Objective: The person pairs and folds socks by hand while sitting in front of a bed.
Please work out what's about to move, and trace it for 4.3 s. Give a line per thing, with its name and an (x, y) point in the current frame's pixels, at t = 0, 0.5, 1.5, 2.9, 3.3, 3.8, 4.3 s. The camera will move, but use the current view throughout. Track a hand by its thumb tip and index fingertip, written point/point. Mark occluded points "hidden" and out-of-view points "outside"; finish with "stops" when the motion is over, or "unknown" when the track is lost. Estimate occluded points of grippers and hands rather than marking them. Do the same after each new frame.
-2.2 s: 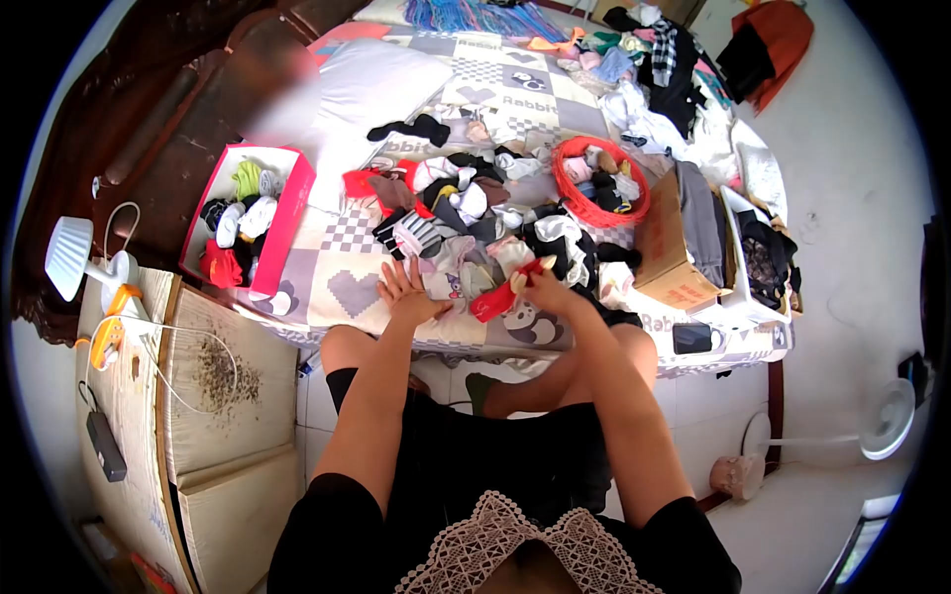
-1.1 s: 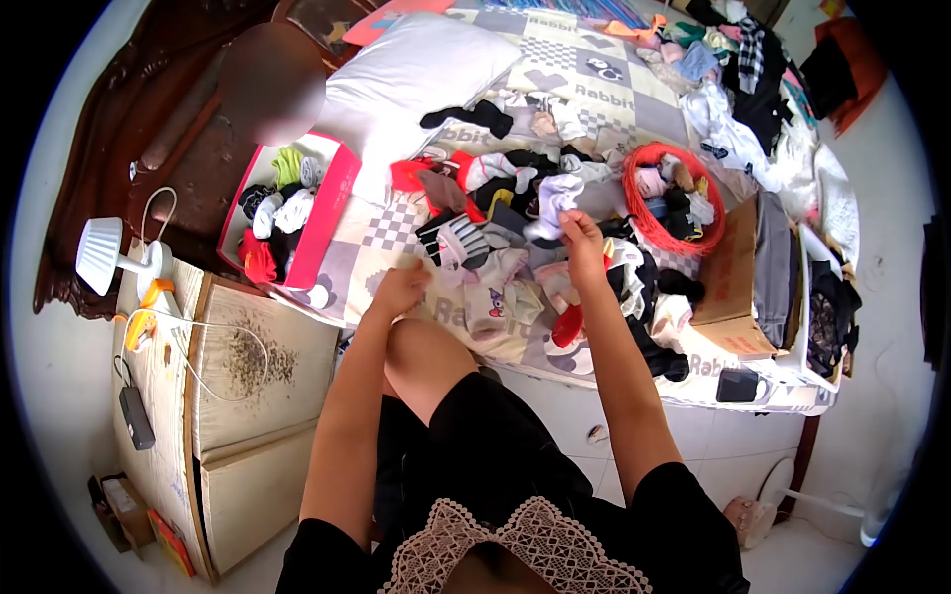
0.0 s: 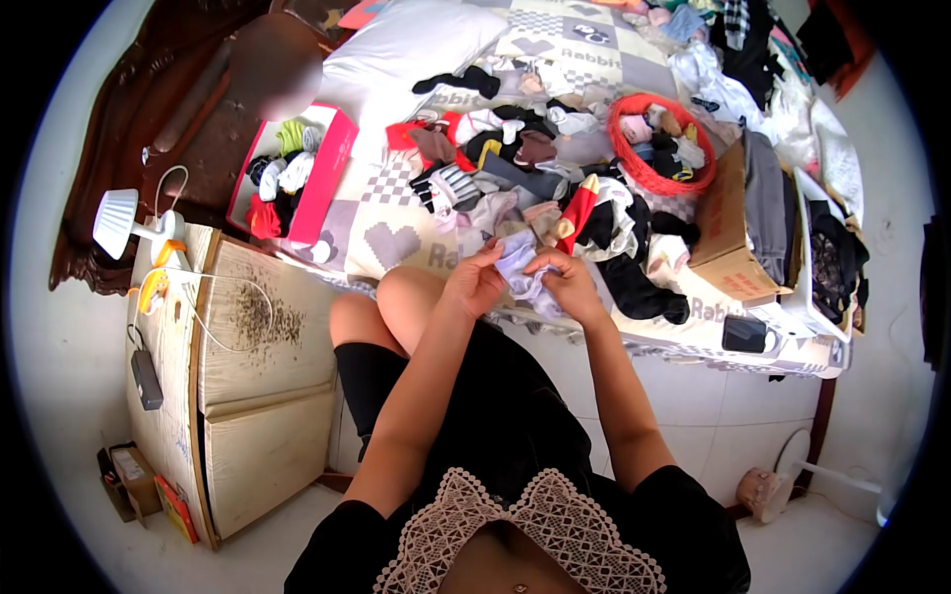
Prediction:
lavender socks: (522, 270) (493, 259) (488, 252) (462, 241) (482, 239) (480, 243) (473, 234)
left hand: (502, 244)/(509, 233) (480, 254)/(484, 237) (494, 252)/(501, 245) (483, 249)/(478, 242) (473, 243)/(466, 238) (476, 246)/(483, 246) (493, 258)/(496, 250)
right hand: (543, 280)/(530, 271) (522, 277)/(507, 266) (498, 244)/(495, 240) (482, 259)/(487, 240) (505, 241)/(501, 235) (508, 249)/(507, 245) (499, 239)/(503, 231)

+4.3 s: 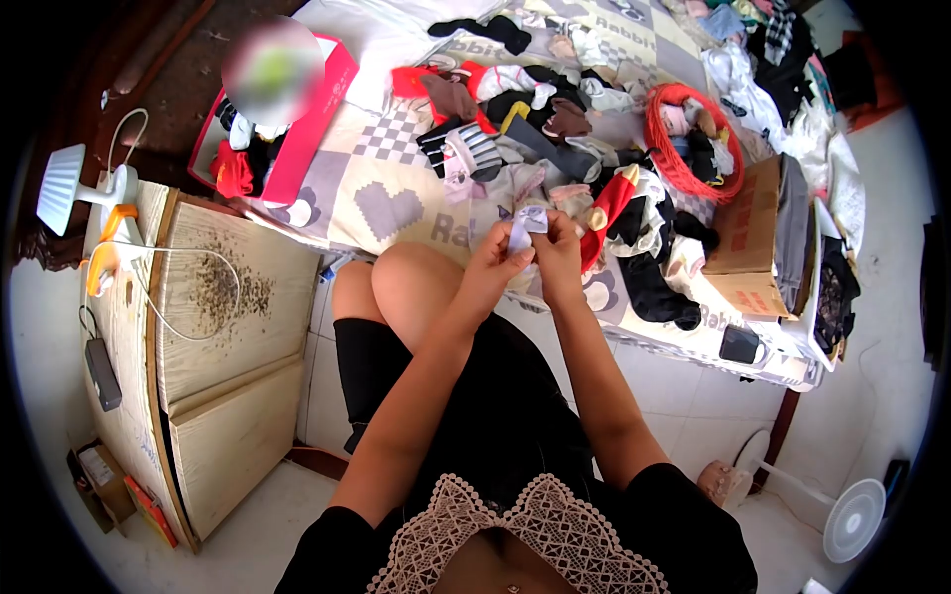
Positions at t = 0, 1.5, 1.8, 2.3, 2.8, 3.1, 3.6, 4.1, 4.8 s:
lavender socks: (526, 227) (524, 222) (525, 240) (578, 240) (500, 198) (247, 120) stops
red sock with cream trim: (606, 212) (606, 212) (606, 212) (606, 212) (606, 212) (606, 212) (606, 212) (606, 212) (583, 145)
black sock with white stripes: (435, 146) (435, 146) (435, 146) (435, 146) (435, 146) (435, 146) (435, 146) (481, 128) (510, 198)
left hand: (528, 250)/(530, 240) (512, 252)/(507, 235) (511, 267)/(506, 250) (533, 272)/(533, 265) (490, 242)/(493, 230) (492, 243)/(494, 233) (453, 175)/(449, 170) (486, 147)/(483, 129) (494, 195)/(492, 171)
right hand: (532, 225)/(536, 216) (534, 254)/(520, 225) (527, 275)/(535, 261) (584, 264)/(599, 261) (503, 208)/(495, 193) (346, 67)/(358, 49) (547, 224)/(542, 204) (544, 228)/(542, 198) (591, 153)/(605, 137)

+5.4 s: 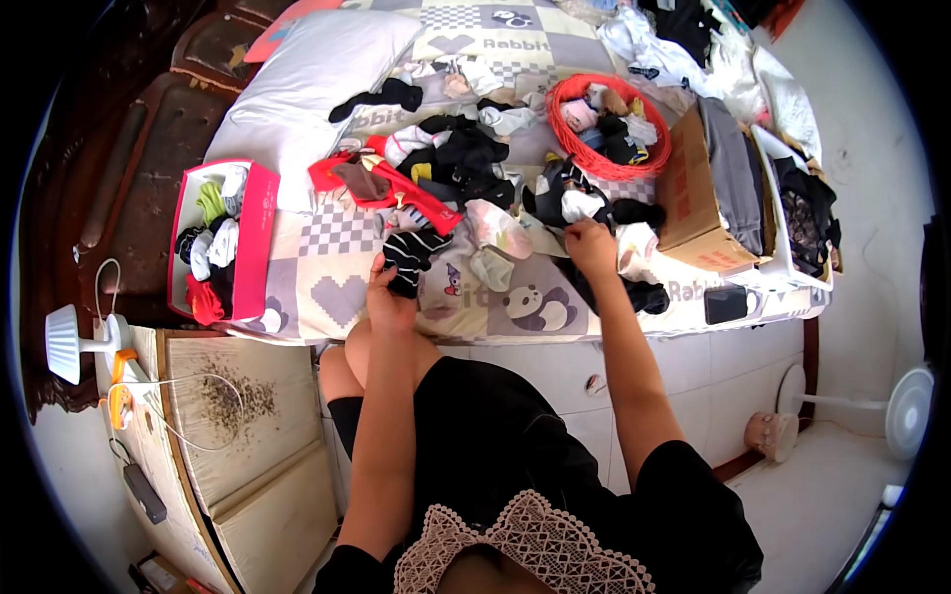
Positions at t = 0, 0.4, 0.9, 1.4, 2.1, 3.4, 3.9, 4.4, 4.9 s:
black sock with white stripes: (412, 255) (416, 258) (430, 266) (432, 278) (453, 299) (495, 274) (499, 270) (491, 274) (490, 282)
black sock with white stripes: hidden hidden (571, 137) (469, 250) (465, 252) (511, 270) (517, 284) (517, 285) (502, 269)
left hand: (394, 269)/(382, 253) (397, 265)/(387, 248) (411, 264)/(404, 235) (424, 276)/(424, 248) (464, 287)/(468, 272) (464, 293)/(461, 301) (485, 298)/(469, 273) (479, 314)/(475, 306) (447, 292)/(437, 293)
right hand: (569, 238)/(567, 232) (584, 184)/(586, 178) (578, 150)/(585, 132) (477, 240)/(477, 217) (484, 238)/(492, 211) (563, 240)/(555, 238) (561, 270)/(555, 255) (559, 248)/(562, 244) (527, 237)/(539, 224)

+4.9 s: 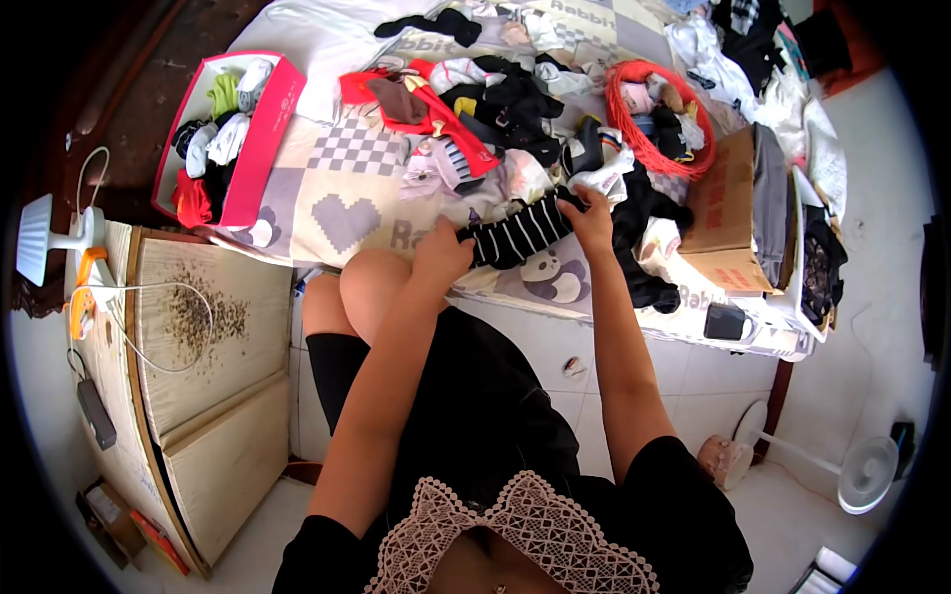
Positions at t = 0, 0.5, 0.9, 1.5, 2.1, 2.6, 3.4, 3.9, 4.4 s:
black sock with white stripes: (514, 238) (508, 240) (531, 235) (540, 270) (532, 245) (515, 237) (489, 273) (482, 262) (461, 291)
black sock with white stripes: (528, 227) (515, 210) (540, 225) (551, 256) (540, 232) (522, 229) (493, 263) (485, 254) (464, 288)
left hand: (466, 238)/(454, 236) (423, 199)/(431, 197) (465, 227)/(456, 215) (513, 273)/(513, 247) (530, 283)/(523, 257) (531, 254)/(517, 225) (496, 262)/(484, 249) (431, 227)/(413, 221) (440, 243)/(489, 253)
right hand: (560, 202)/(575, 192) (590, 199)/(589, 195) (588, 199)/(598, 184) (580, 222)/(591, 186) (552, 214)/(559, 180) (514, 229)/(515, 203) (513, 218)/(499, 198) (499, 227)/(507, 216) (491, 325)/(478, 313)

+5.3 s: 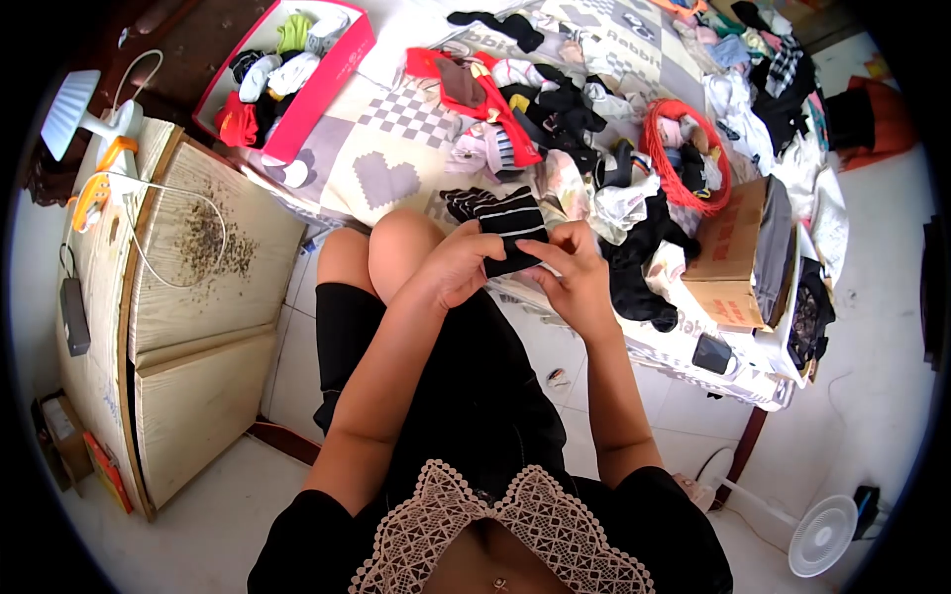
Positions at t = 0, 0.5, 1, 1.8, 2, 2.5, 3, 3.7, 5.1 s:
black sock with white stripes: (507, 229) (526, 226) (522, 227) (533, 225) (530, 222) (529, 221) (526, 220) (525, 224) (532, 236)
black sock with white stripes: (511, 226) (530, 225) (526, 225) (535, 223) (533, 221) (532, 220) (528, 218) (528, 224) (532, 236)
left hand: (506, 249)/(530, 222) (521, 258)/(541, 234) (524, 248)/(537, 229) (520, 238)/(533, 219) (530, 238)/(543, 222) (520, 233)/(536, 222) (519, 235)/(531, 220) (530, 229)/(533, 219) (539, 244)/(525, 241)
right hand: (527, 275)/(530, 246) (538, 245)/(551, 246) (538, 272)/(543, 245) (544, 246)/(555, 241) (546, 242)/(555, 241) (543, 269)/(554, 242) (538, 269)/(557, 245) (541, 251)/(548, 231) (549, 237)/(537, 229)

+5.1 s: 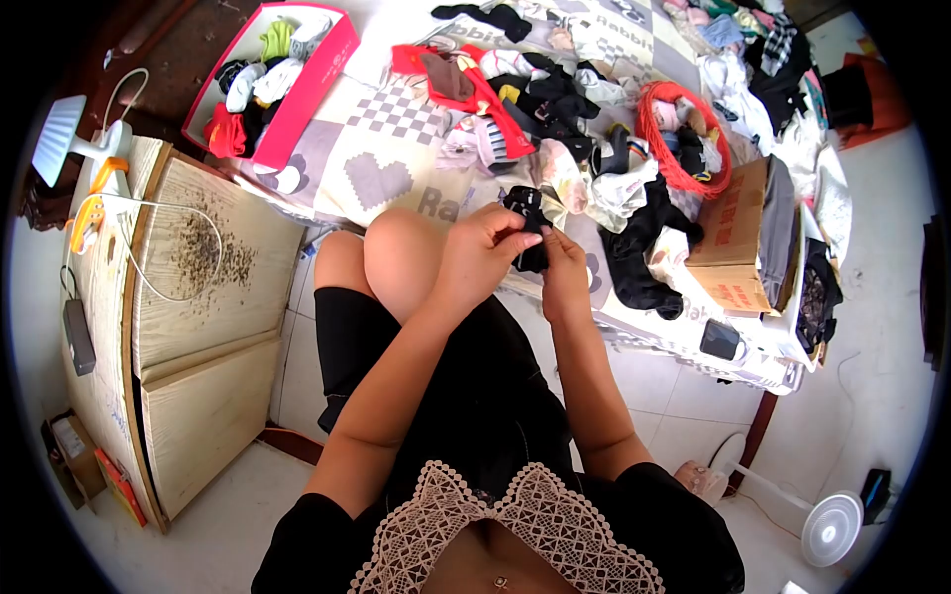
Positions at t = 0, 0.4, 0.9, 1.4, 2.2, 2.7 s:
black sock with white stripes: (526, 229) (521, 217) (536, 223) (491, 259) (523, 220) (540, 216)
black sock with white stripes: (526, 229) (521, 217) (536, 223) (491, 259) (523, 220) (540, 216)
left hand: (532, 237)/(518, 235) (515, 233)/(509, 229) (508, 217)/(514, 219) (484, 207)/(492, 213) (516, 217)/(516, 192) (524, 244)/(517, 196)
right hand: (544, 229)/(531, 221) (525, 237)/(518, 228) (553, 226)/(547, 212) (517, 255)/(499, 257) (531, 228)/(526, 209) (564, 217)/(557, 210)

